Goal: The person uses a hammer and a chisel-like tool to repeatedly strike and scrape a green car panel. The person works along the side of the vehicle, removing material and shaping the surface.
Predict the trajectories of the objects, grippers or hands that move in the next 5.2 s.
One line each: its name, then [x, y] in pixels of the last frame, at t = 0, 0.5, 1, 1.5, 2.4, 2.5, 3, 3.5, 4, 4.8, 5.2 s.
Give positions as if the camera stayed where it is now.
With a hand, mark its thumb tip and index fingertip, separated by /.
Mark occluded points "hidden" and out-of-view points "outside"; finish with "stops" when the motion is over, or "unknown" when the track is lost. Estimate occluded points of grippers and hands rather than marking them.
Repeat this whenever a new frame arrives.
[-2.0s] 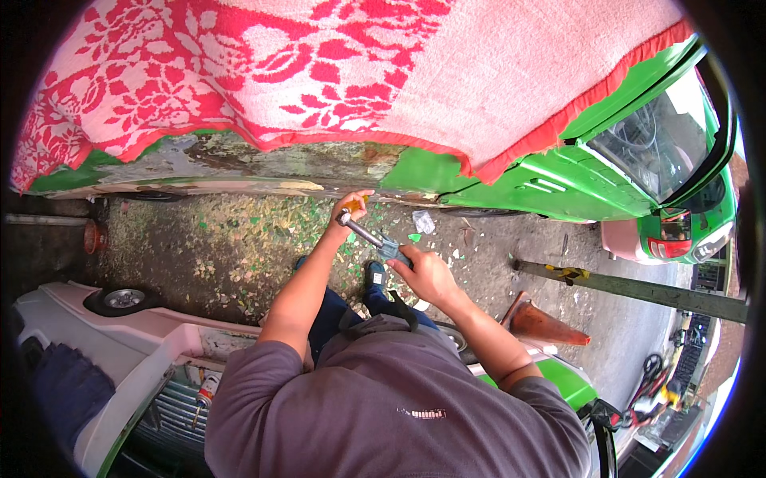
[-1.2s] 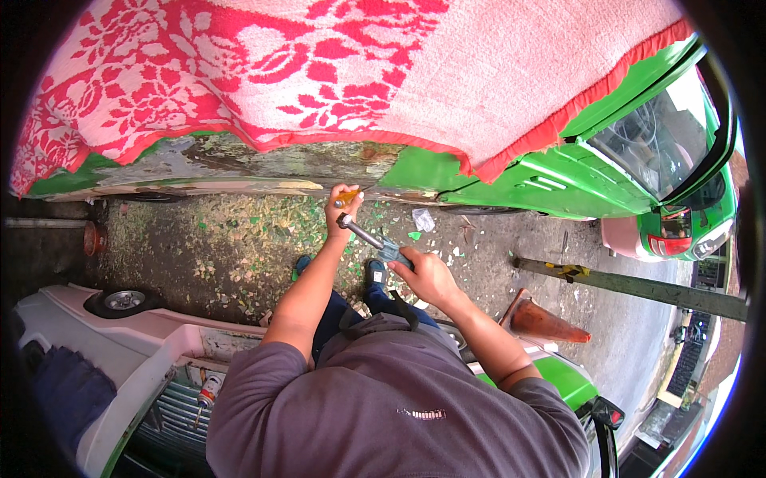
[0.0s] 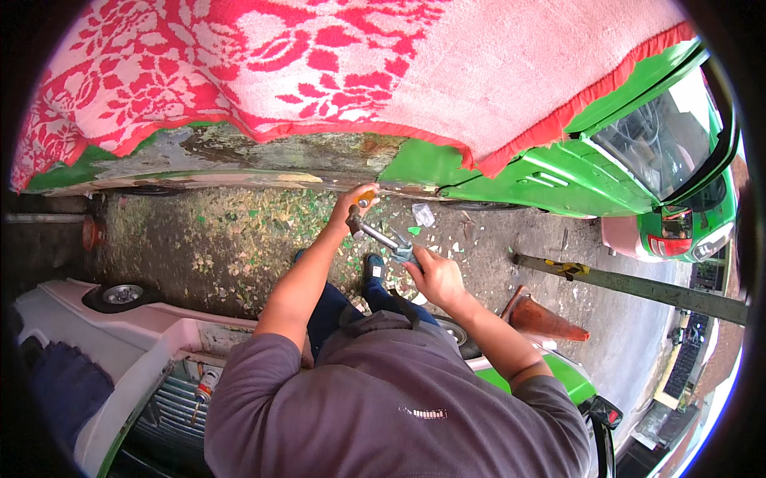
steel hammer with blue-gray grip: [388, 243] [399, 230] [404, 235] [407, 245] [397, 244] [394, 247] [398, 233] [383, 242] [393, 232] [392, 235] [364, 231]
orange-handled chisel: [369, 195] [373, 188] [372, 211] [372, 215] [373, 199] [374, 202] [372, 193] [366, 187] [362, 190] [351, 193] [350, 187]
left hand: [379, 200]/[376, 187] [382, 196]/[377, 181] [375, 218]/[378, 205] [366, 224]/[382, 213] [379, 207]/[379, 190] [380, 209]/[382, 193] [378, 201]/[377, 186] [373, 193]/[370, 180] [371, 196]/[367, 184] [359, 198]/[357, 186] [361, 192]/[359, 181]
right hand: [406, 262]/[414, 248] [411, 255]/[422, 245] [413, 259]/[424, 249] [417, 268]/[427, 259] [413, 269]/[421, 254] [410, 271]/[419, 255] [411, 255]/[419, 242] [399, 265]/[408, 247] [407, 255]/[416, 240] [407, 260]/[417, 245] [384, 254]/[393, 237]

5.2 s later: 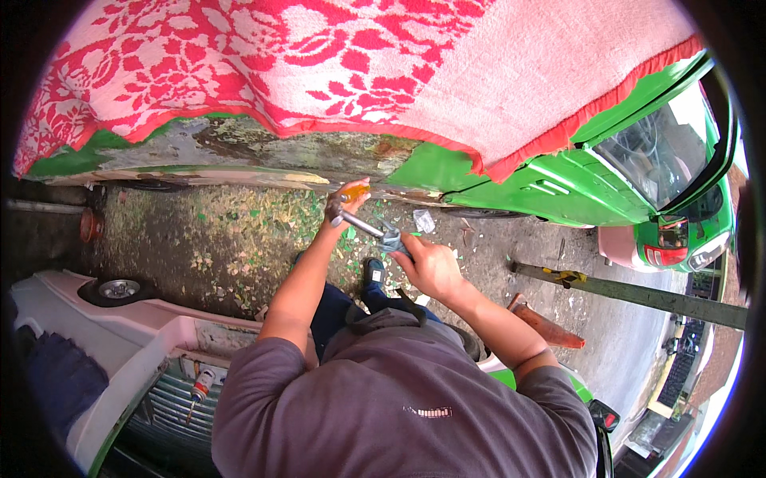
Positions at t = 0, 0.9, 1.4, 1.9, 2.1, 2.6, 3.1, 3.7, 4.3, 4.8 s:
steel hammer with blue-gray grip: [375, 232] [379, 213] [399, 230] [414, 242] [412, 241] [334, 221] [334, 212] [370, 220] [392, 219] [365, 214]
orange-handled chisel: [358, 190] [368, 186] [362, 201] [355, 194] [349, 194] [353, 192] [355, 188] [365, 201] [349, 197] [299, 202]
left hand: [368, 196]/[367, 184] [381, 193]/[378, 184] [371, 205]/[371, 190] [362, 199]/[358, 191] [356, 198]/[354, 190] [362, 194]/[359, 187] [365, 190]/[362, 182] [372, 204]/[370, 197] [360, 200]/[356, 192] [310, 205]/[305, 198]
right hand: [393, 255]/[402, 239] [395, 239]/[408, 233] [409, 255]/[421, 244] [421, 264]/[431, 258] [419, 261]/[430, 255] [361, 247]/[364, 230] [359, 237]/[365, 222] [389, 247]/[396, 231] [409, 246]/[416, 228] [382, 238]/[389, 217]

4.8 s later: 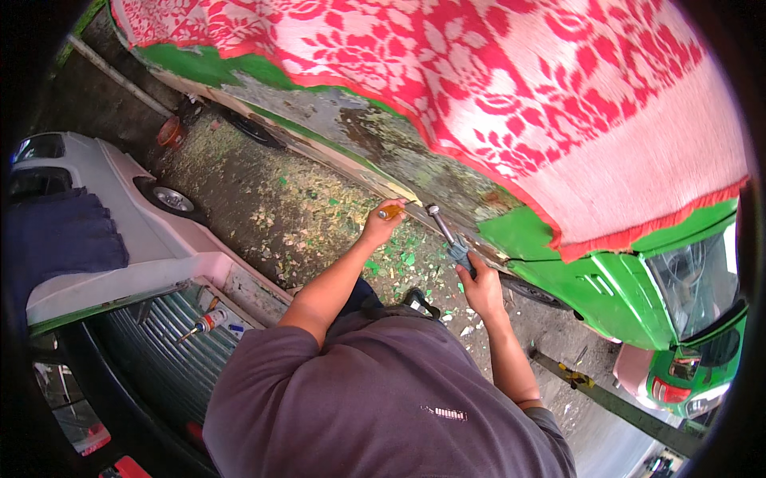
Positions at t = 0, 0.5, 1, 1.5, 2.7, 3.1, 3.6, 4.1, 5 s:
steel hammer with blue-gray grip: [452, 243] [426, 223] [417, 234] [426, 242] [439, 261] [433, 261] [409, 258] [428, 260] [435, 264]
orange-handled chisel: [395, 209] [361, 194] [359, 200] [365, 196] [396, 218] [394, 218] [405, 211] [398, 217] [413, 216]
left hand: [404, 216]/[402, 208] [364, 199]/[368, 189] [347, 207]/[366, 199] [355, 202]/[371, 195] [385, 223]/[402, 217] [394, 222]/[399, 219] [403, 213]/[407, 212] [394, 221]/[404, 218] [411, 218]/[415, 218]
right hand: [459, 268]/[469, 254] [426, 246]/[442, 237] [410, 255]/[429, 251] [424, 264]/[437, 260] [439, 284]/[452, 280] [434, 282]/[445, 277] [413, 277]/[423, 262] [426, 279]/[439, 271] [433, 284]/[444, 275]

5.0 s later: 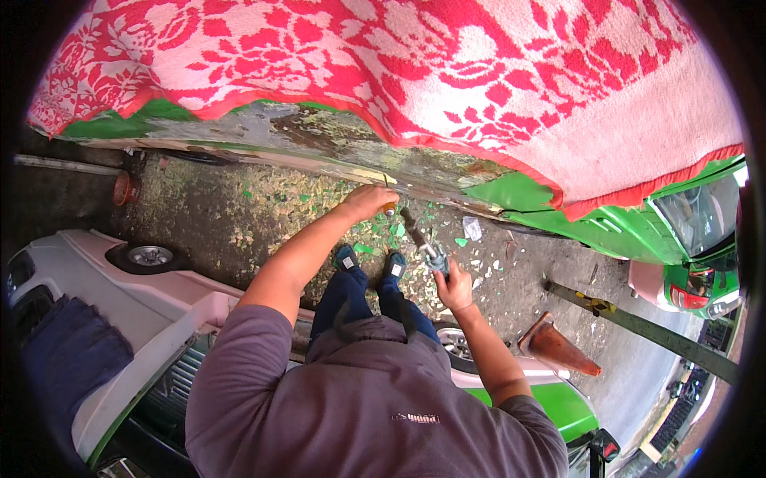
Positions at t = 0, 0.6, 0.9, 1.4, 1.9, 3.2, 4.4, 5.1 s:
steel hammer with blue-gray grip: [429, 249] [428, 252] [414, 236] [394, 226] [364, 210] [296, 228] [270, 216] [213, 186]
orange-handled chisel: [389, 201] [369, 203] [342, 197] [319, 200] [290, 192] [265, 192] [212, 183] [169, 189]
left hand: [388, 204]/[392, 202] [362, 211]/[377, 203] [335, 209]/[350, 196] [316, 210]/[327, 192] [287, 203]/[296, 184] [264, 194]/[272, 185] [216, 189]/[210, 173] [173, 192]/[168, 181]
right hand: [432, 271]/[441, 257] [432, 274]/[440, 264] [420, 262]/[429, 248] [401, 252]/[410, 234] [370, 236]/[380, 224] [300, 251]/[312, 233] [273, 241]/[284, 230] [218, 207]/[228, 195]

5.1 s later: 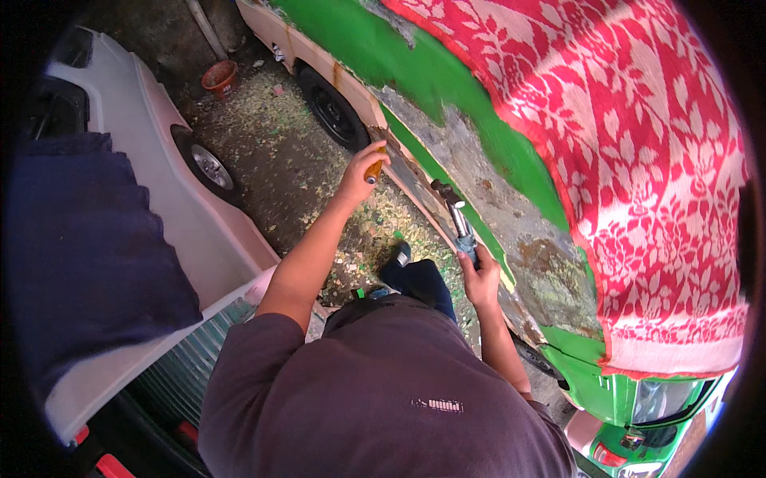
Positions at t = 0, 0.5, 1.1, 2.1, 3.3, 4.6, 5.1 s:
steel hammer with blue-gray grip: [462, 231] [447, 167] [411, 156] [378, 164] [402, 162] [391, 152] [397, 163]
orange-handled chisel: [376, 167] [366, 147] [362, 135] [377, 126] [376, 128] [377, 114] [360, 132]
left hand: [373, 172]/[385, 161] [366, 153]/[375, 143] [359, 144]/[369, 133] [378, 133]/[382, 124] [378, 134]/[382, 127] [382, 124]/[382, 119] [361, 138]/[370, 130]
right hand: [460, 255]/[469, 250] [450, 188]/[456, 182] [410, 179]/[423, 175] [383, 184]/[396, 174] [397, 186]/[412, 177] [393, 178]/[405, 171] [395, 187]/[410, 177]

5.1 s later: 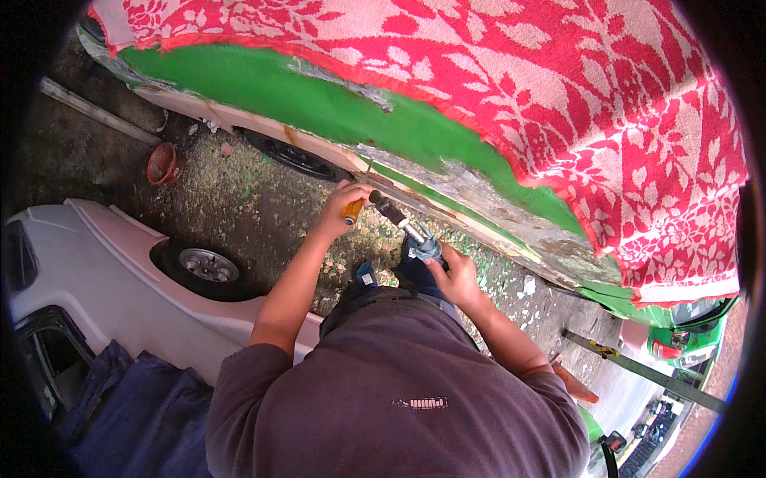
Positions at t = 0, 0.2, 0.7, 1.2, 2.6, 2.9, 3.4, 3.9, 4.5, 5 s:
steel hammer with blue-gray grip: [414, 234] [413, 234] [401, 239] [399, 236] [413, 236] [397, 244] [403, 246] [406, 248] [409, 229] [407, 224]
orange-handled chisel: [356, 204] [357, 203] [356, 196] [363, 189] [360, 205] [363, 196] [368, 193] [368, 193] [368, 183] [367, 176]
left hand: [359, 208]/[366, 199] [360, 207]/[368, 198] [369, 204]/[363, 195] [374, 197]/[371, 191] [364, 209]/[368, 200] [372, 205]/[369, 196] [376, 198]/[374, 192] [375, 194]/[376, 190] [375, 189]/[374, 186] [375, 176]/[373, 178]

